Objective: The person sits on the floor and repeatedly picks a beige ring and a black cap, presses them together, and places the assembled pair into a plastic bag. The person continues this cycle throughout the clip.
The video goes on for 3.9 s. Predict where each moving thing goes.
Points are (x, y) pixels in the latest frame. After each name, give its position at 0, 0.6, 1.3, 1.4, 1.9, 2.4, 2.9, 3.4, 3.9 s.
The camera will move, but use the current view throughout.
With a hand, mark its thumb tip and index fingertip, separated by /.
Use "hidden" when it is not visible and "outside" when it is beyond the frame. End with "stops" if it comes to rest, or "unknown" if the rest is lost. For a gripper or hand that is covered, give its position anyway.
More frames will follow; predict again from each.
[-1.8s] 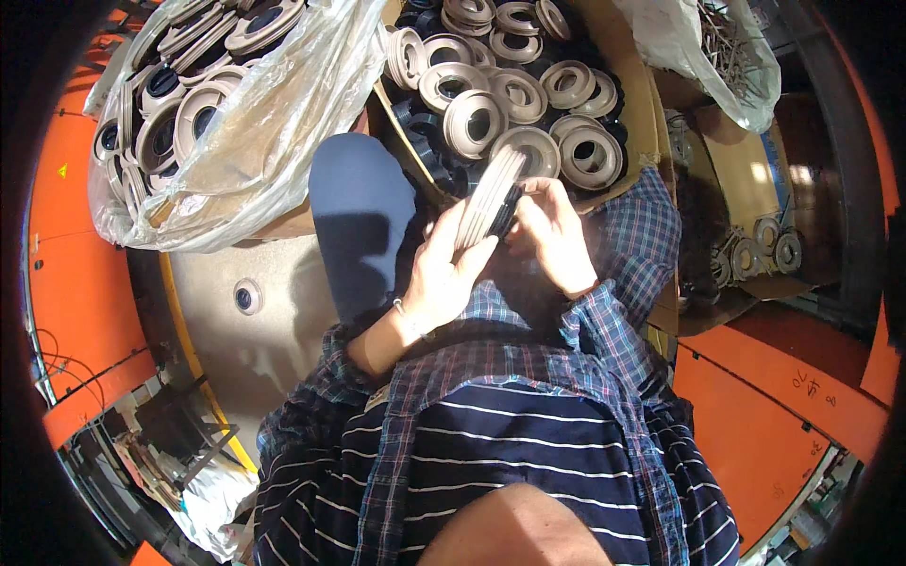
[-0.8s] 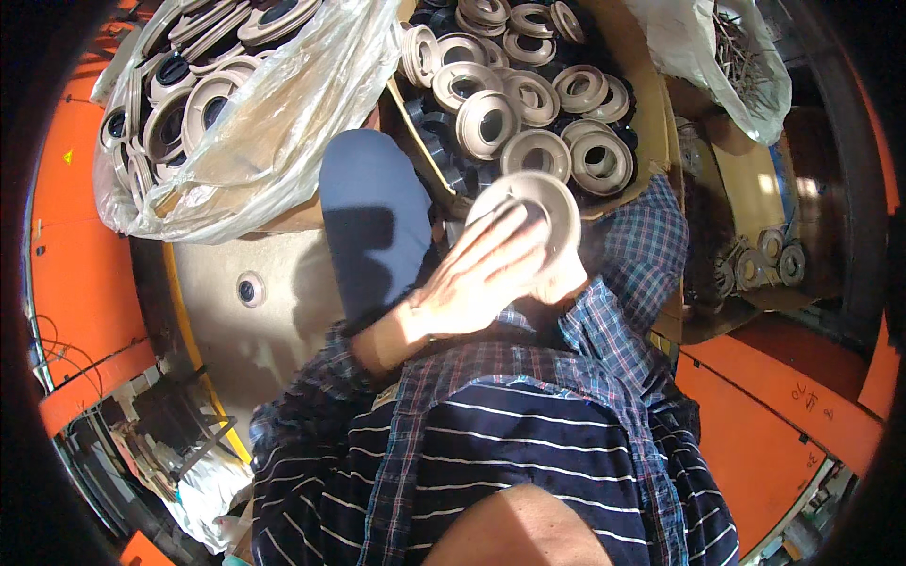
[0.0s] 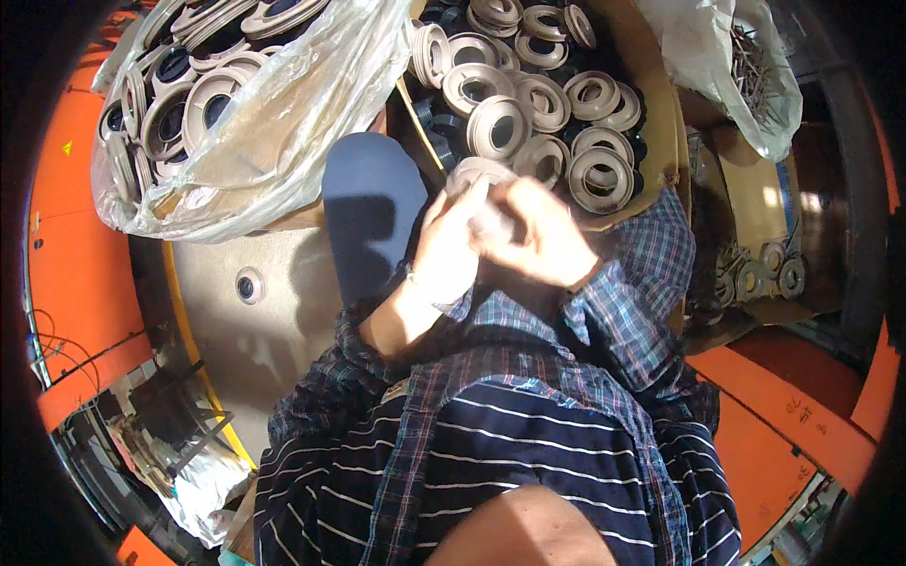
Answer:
beige plastic ring: (481, 198) (439, 205) (519, 223) (536, 228) (535, 240) (539, 234) (518, 247) (135, 69) (135, 69)
black plastic cap: hidden (519, 169) (536, 223) (535, 222) (526, 218) (522, 217) (517, 217) hidden hidden
beige plastic ring: (498, 129) (498, 129) (498, 129) (498, 129) (498, 129) (498, 129) (498, 129) (498, 129) (447, 190)
left hand: (474, 191)/(484, 177) (432, 205)/(444, 185) (510, 253)/(502, 211) (520, 268)/(510, 215) (524, 275)/(519, 218) (518, 262)/(509, 214) (504, 292)/(514, 233) (305, 106)/(245, 56) (448, 193)/(444, 175)
right hand: (505, 217)/(516, 191) (525, 162)/(524, 149) (519, 238)/(539, 197) (544, 206)/(525, 205) (549, 210)/(523, 214) (536, 214)/(532, 207) (552, 203)/(500, 216) (473, 153)/(497, 135) (488, 159)/(482, 141)

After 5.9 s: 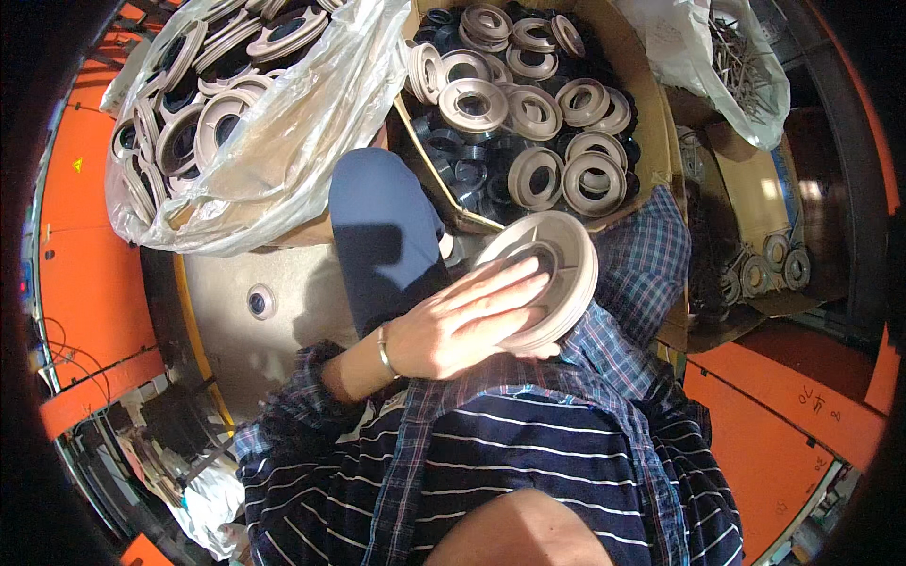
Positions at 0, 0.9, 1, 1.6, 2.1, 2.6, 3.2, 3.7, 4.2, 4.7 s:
beige plastic ring: (537, 178) (447, 148) (440, 161) (487, 221) (515, 219) (514, 215) (504, 204) (501, 210) (491, 255) (495, 253)
black plastic cap: hidden hidden hidden (503, 226) hidden hidden (525, 214) (516, 231) (506, 250) (513, 246)
left hand: (495, 336)/(521, 307) (456, 169)/(455, 151) (456, 185)/(450, 166) (480, 216)/(489, 188) (528, 270)/(509, 211) (525, 264)/(517, 213) (505, 238)/(491, 204) (515, 252)/(497, 204) (481, 219)/(503, 212) (479, 223)/(494, 211)
right hand: (486, 297)/(484, 247) (507, 159)/(516, 151) (514, 191)/(515, 174) (511, 218)/(521, 174) (553, 190)/(517, 198) (568, 185)/(522, 200) (503, 250)/(537, 186) (534, 196)/(519, 203) (498, 273)/(507, 221) (505, 274)/(506, 218)

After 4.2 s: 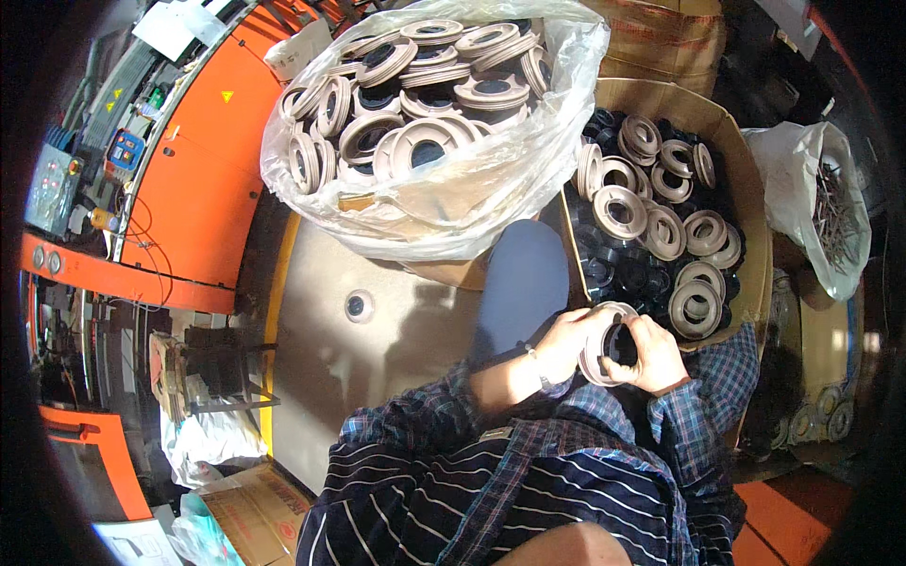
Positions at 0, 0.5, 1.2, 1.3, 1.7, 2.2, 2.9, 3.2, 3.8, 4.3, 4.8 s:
beige plastic ring: (609, 344) (611, 343) (624, 298) (640, 314) (384, 96) stops
black plastic cap: (619, 344) (625, 343) (636, 310) (641, 309) (376, 96) stops
beige plastic ring: (695, 308) (695, 308) (695, 308) (695, 308) (691, 308) (609, 261) (584, 295) (599, 306) (616, 310) (621, 327) (620, 316)
black plastic cap: hidden hidden hidden hidden hidden hidden hidden hidden (626, 310) (638, 333) (636, 322)
left hand: (606, 313)/(623, 312) (602, 316)/(615, 310) (619, 323)/(617, 293) (622, 361)/(647, 329) (508, 126)/(458, 75) (614, 282)/(610, 261) (588, 301)/(592, 282) (603, 312)/(605, 290) (605, 314)/(617, 293) (619, 336)/(628, 310) (620, 338)/(622, 306)
right hand: (602, 362)/(623, 321) (608, 364)/(624, 318) (629, 322)/(648, 296) (671, 302)/(627, 302) (698, 309)/(723, 303) (656, 271)/(665, 282) (675, 290)/(680, 288) (623, 287)/(628, 265) (643, 299)/(647, 284) (619, 348)/(650, 306) (626, 337)/(649, 310)

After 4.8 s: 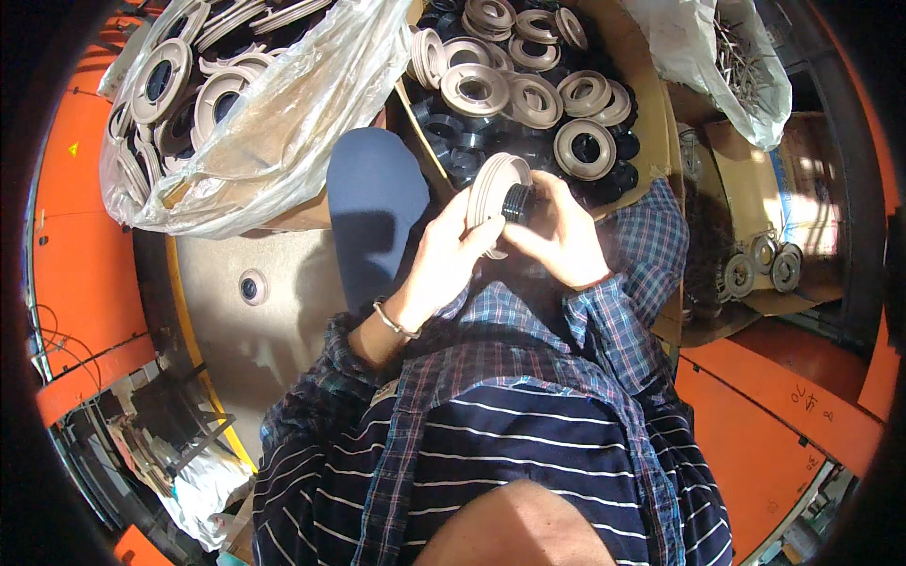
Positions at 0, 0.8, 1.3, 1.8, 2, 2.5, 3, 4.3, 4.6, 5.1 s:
beige plastic ring: (497, 202) (525, 208) (512, 194) (194, 40) hidden hidden hidden hidden hidden hidden
black plastic cap: (518, 204) (525, 202) (400, 119) (216, 40) hidden hidden hidden hidden hidden hidden
beige plastic ring: (585, 149) (585, 149) (585, 149) (585, 149) (578, 143) (486, 130) (485, 157) (479, 188) (506, 201) (463, 191)
black plastic cap: hidden hidden hidden hidden hidden hidden (537, 140) (520, 198) (509, 197) (487, 203)
left hand: (502, 228)/(496, 190) (518, 248)/(513, 198) (505, 246)/(499, 193) (246, 86)/(197, 62) (259, 44)/(202, 18) (481, 169)/(483, 153) (477, 170)/(484, 150) (509, 232)/(499, 187) (496, 267)/(513, 209) (448, 188)/(448, 163)
right hand: (511, 224)/(533, 186) (550, 194)/(511, 204) (528, 187)/(511, 191) (568, 144)/(592, 146) (588, 147)/(611, 143) (564, 122)/(580, 135) (524, 154)/(545, 154) (523, 213)/(535, 172) (528, 219)/(495, 248) (462, 224)/(500, 173)

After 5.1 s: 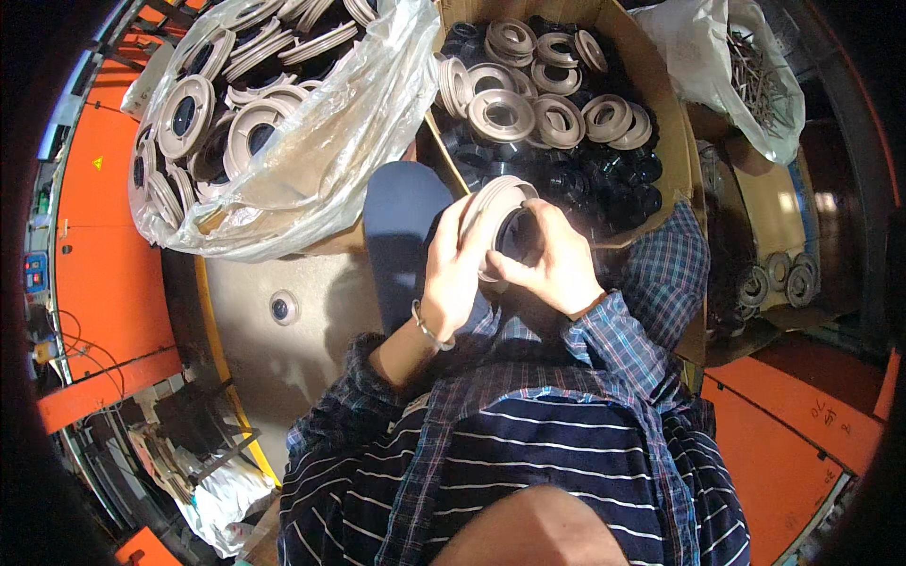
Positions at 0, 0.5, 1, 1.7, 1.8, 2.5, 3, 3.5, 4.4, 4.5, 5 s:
beige plastic ring: (497, 226) (525, 229) (391, 113) (250, 21) stops
black plastic cap: (518, 235) hidden hidden (250, 21) stops
beige plastic ring: (501, 115) (501, 115) (501, 115) (530, 123) (529, 137) (555, 233) (551, 237) (562, 235) (435, 113) (264, 68) (198, 103)
black plastic cap: hidden hidden hidden (575, 137) (593, 134) hidden hidden hidden hidden hidden (197, 103)
left hand: (481, 222)/(480, 197) (538, 270)/(527, 224) (428, 90)/(411, 34) (537, 152)/(531, 130) (542, 146)/(541, 131) (561, 278)/(560, 227) (552, 276)/(543, 233) (568, 287)/(565, 236) (433, 192)/(419, 128) (313, 83)/(247, 45) (555, 154)/(568, 125)
right hand: (495, 256)/(530, 206) (553, 209)/(521, 225) (539, 181)/(552, 195) (576, 144)/(580, 150) (591, 149)/(595, 156) (577, 234)/(564, 223) (569, 226)/(552, 233) (590, 225)/(560, 216) (551, 226)/(535, 253) (560, 204)/(555, 223) (558, 177)/(557, 168)

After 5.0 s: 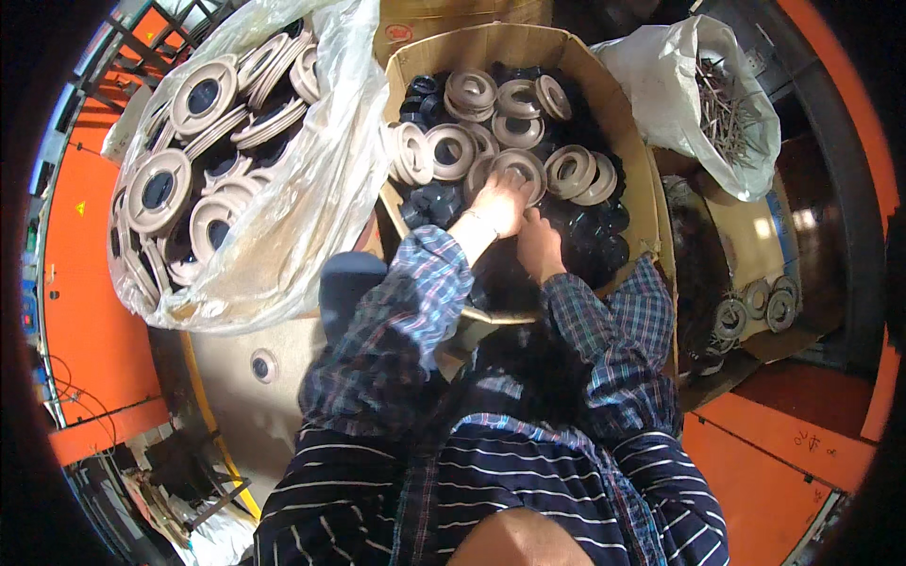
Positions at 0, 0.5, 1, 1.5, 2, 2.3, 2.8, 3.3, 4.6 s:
beige plastic ring: (517, 178) (491, 218) (497, 333) (509, 348) (507, 331) (513, 333) (502, 325) (502, 322) (234, 153)
black plastic cap: hidden hidden (554, 343) (526, 354) (529, 341) hidden hidden hidden (256, 175)
left hand: (517, 215)/(529, 183) (499, 237)/(499, 224) (464, 302)/(493, 308) (509, 356)/(517, 330) (503, 354)/(503, 323) (518, 374)/(512, 330) (505, 366)/(495, 323) (506, 357)/(497, 326) (273, 226)/(238, 160)
right hand: (522, 236)/(521, 226) (530, 237)/(535, 225) (559, 334)/(553, 318) (535, 342)/(541, 322) (508, 365)/(538, 310) (535, 321)/(509, 327) (509, 335)/(499, 331) (508, 330)/(525, 319) (468, 258)/(471, 271)

